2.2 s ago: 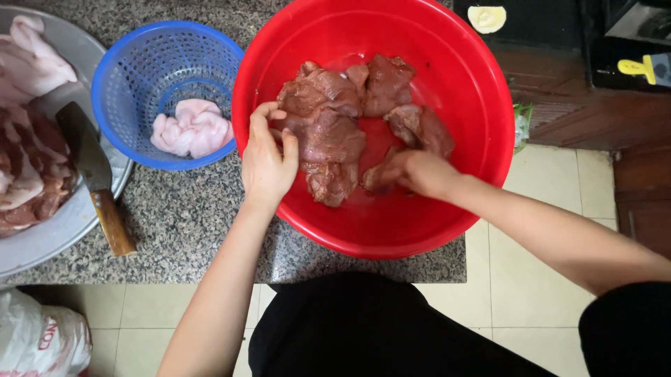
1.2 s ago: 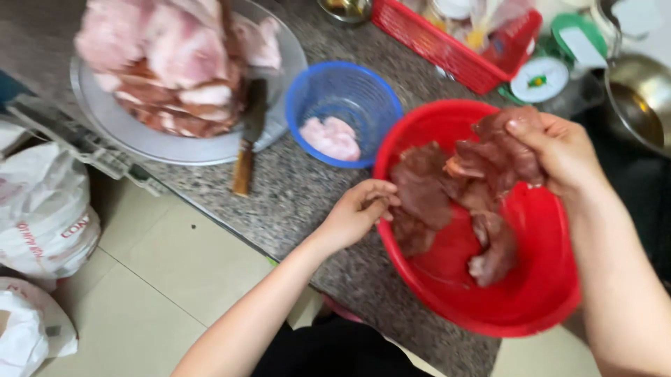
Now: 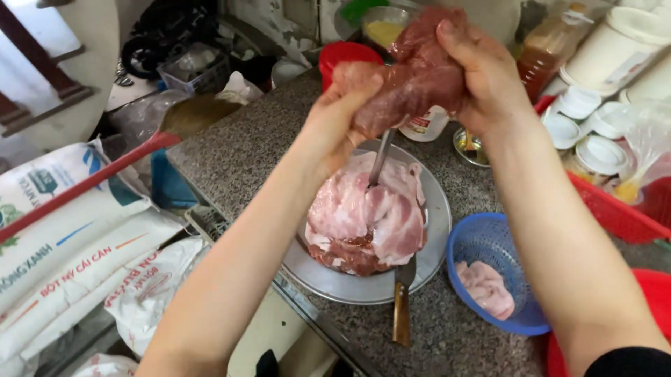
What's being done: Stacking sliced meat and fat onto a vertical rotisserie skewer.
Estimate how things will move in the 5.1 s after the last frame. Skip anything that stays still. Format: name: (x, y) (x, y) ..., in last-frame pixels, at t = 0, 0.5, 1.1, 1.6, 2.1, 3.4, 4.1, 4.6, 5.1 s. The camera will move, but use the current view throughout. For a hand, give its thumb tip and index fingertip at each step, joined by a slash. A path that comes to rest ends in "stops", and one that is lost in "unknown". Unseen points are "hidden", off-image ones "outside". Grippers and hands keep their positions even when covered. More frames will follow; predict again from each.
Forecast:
small raw meat slice: (409, 82) (409, 89) (388, 92) (384, 90) (385, 92) (374, 100) (372, 146) (375, 139) (387, 154)
wooden-handled knife: (404, 288) (404, 288) (404, 288) (401, 275) (467, 192) (473, 183) (404, 279) stops
left hand: (373, 84)/(375, 79) (370, 77)/(378, 71) (369, 80)/(368, 75) (364, 71)/(364, 72) (360, 75)/(365, 74) (369, 69)/(364, 65) (368, 96)/(370, 100) (356, 98)/(355, 105) (343, 138)/(339, 149)
right hand: (447, 30)/(433, 19) (441, 74)/(432, 69) (420, 155)/(424, 148) (392, 294)/(403, 283) (438, 257)/(452, 227) (444, 238)/(447, 225) (412, 274)/(414, 253) (384, 154)/(363, 152) (413, 127)/(415, 135)

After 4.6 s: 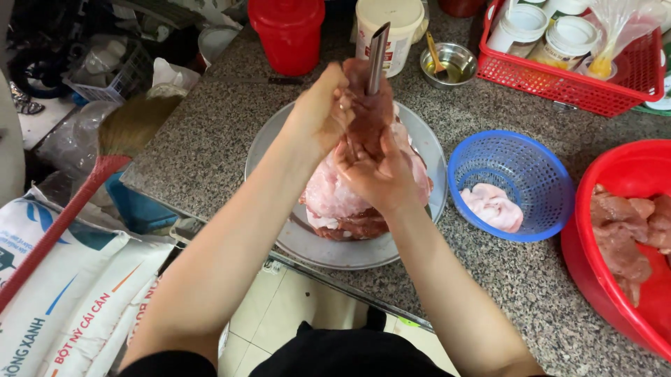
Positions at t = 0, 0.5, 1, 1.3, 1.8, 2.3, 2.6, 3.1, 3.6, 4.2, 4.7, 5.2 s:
small raw meat slice: (367, 110) (383, 121) (385, 102) (362, 135) (367, 137) (385, 136) stops
left hand: (341, 73)/(341, 82) (333, 121)/(330, 133) (348, 88)/(329, 86) (323, 153)/(302, 134) (347, 131)/(360, 120) (353, 195)/(361, 184) (469, 216)/(484, 211) outside outside outside/(666, 270) outside outside
right hand: (387, 126)/(362, 130) (413, 87)/(417, 94) (406, 95)/(421, 85) (409, 150)/(430, 132) (382, 139)/(379, 120) (524, 258)/(522, 243) outside outside outside outside outside outside

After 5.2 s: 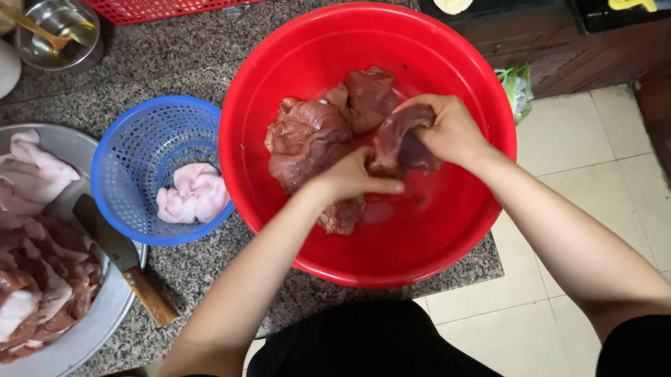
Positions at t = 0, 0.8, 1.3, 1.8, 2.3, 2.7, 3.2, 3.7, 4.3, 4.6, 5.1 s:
large dark raw meat slice: (403, 138) (272, 51) outside outside outside outside outside outside outside outside outside
left hand: (410, 191)/(390, 157) (155, 117)/(144, 79) outside outside outside outside outside outside outside outside outside
right hand: (417, 131)/(393, 112) (307, 64)/(284, 20) unknown

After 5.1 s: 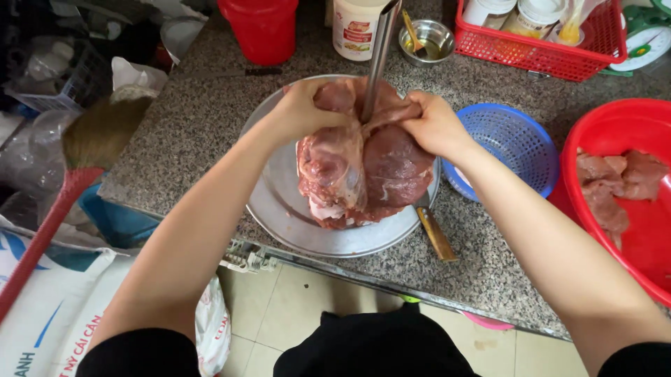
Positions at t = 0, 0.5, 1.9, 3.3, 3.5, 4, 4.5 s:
large dark raw meat slice: (365, 155) (353, 48) (361, 158) (370, 153) stops
left hand: (353, 127)/(339, 103) (316, 40)/outside (318, 106)/(303, 78) (241, 170)/(244, 160) (278, 161)/(272, 153) (577, 162)/(588, 148) (554, 182)/(561, 171)
right hand: (399, 123)/(400, 115) (409, 18)/(415, 2) (399, 93)/(408, 99) (597, 240)/(593, 230) (666, 230)/(667, 221) outside outside

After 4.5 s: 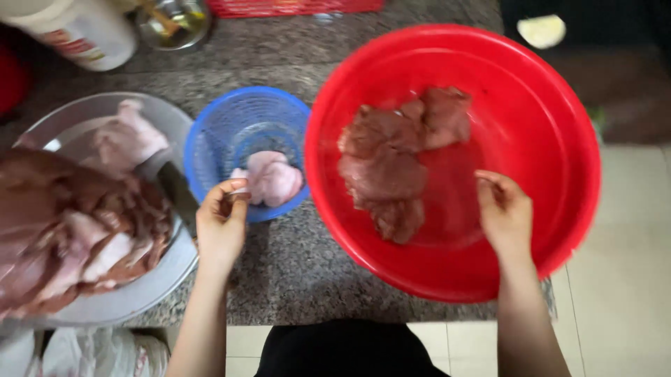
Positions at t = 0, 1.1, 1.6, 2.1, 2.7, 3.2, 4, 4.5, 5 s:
flat triangular raw meat slice: (445, 116) (445, 116) (445, 116) (442, 107) (473, 100) (539, 112) (431, 128) (86, 80) outside
left hand: (242, 200)/(243, 186) outside outside outside (193, 235)/(190, 219) (417, 189)/(420, 177) (436, 101)/(421, 86) outside outside
right hand: (480, 187)/(476, 179) (130, 152)/(128, 142) (299, 150)/(300, 140) (416, 148)/(411, 126) (491, 89)/(497, 78) (576, 81)/(571, 77) (495, 114)/(455, 130) (93, 48)/(96, 13) outside

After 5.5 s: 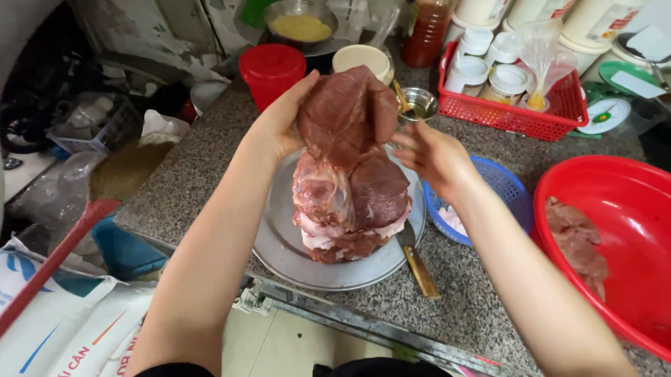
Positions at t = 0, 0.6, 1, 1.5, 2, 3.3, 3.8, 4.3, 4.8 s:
flat triangular raw meat slice: (346, 113) (344, 109) (344, 109) (333, 113) (331, 109) (372, 97) (359, 161) (355, 165) (353, 164)
wooden-handled knife: (412, 254) (416, 250) (436, 139) (384, 113) (428, 127) (423, 245) stops
left hand: (314, 75)/(337, 85) (332, 84)/(339, 84) (332, 81)/(332, 73) (329, 88)/(322, 74) (321, 77)/(316, 61) (354, 68)/(354, 40) (329, 127)/(322, 135) (310, 154)/(303, 144) (327, 202)/(340, 177)
right hand: (424, 126)/(407, 130) (420, 265)/(420, 240) (455, 216)/(461, 174) (408, 175)/(411, 136) (437, 203)/(448, 167) (430, 91)/(405, 90) (396, 123)/(391, 138) (400, 155)/(401, 141) (389, 186)/(376, 166)

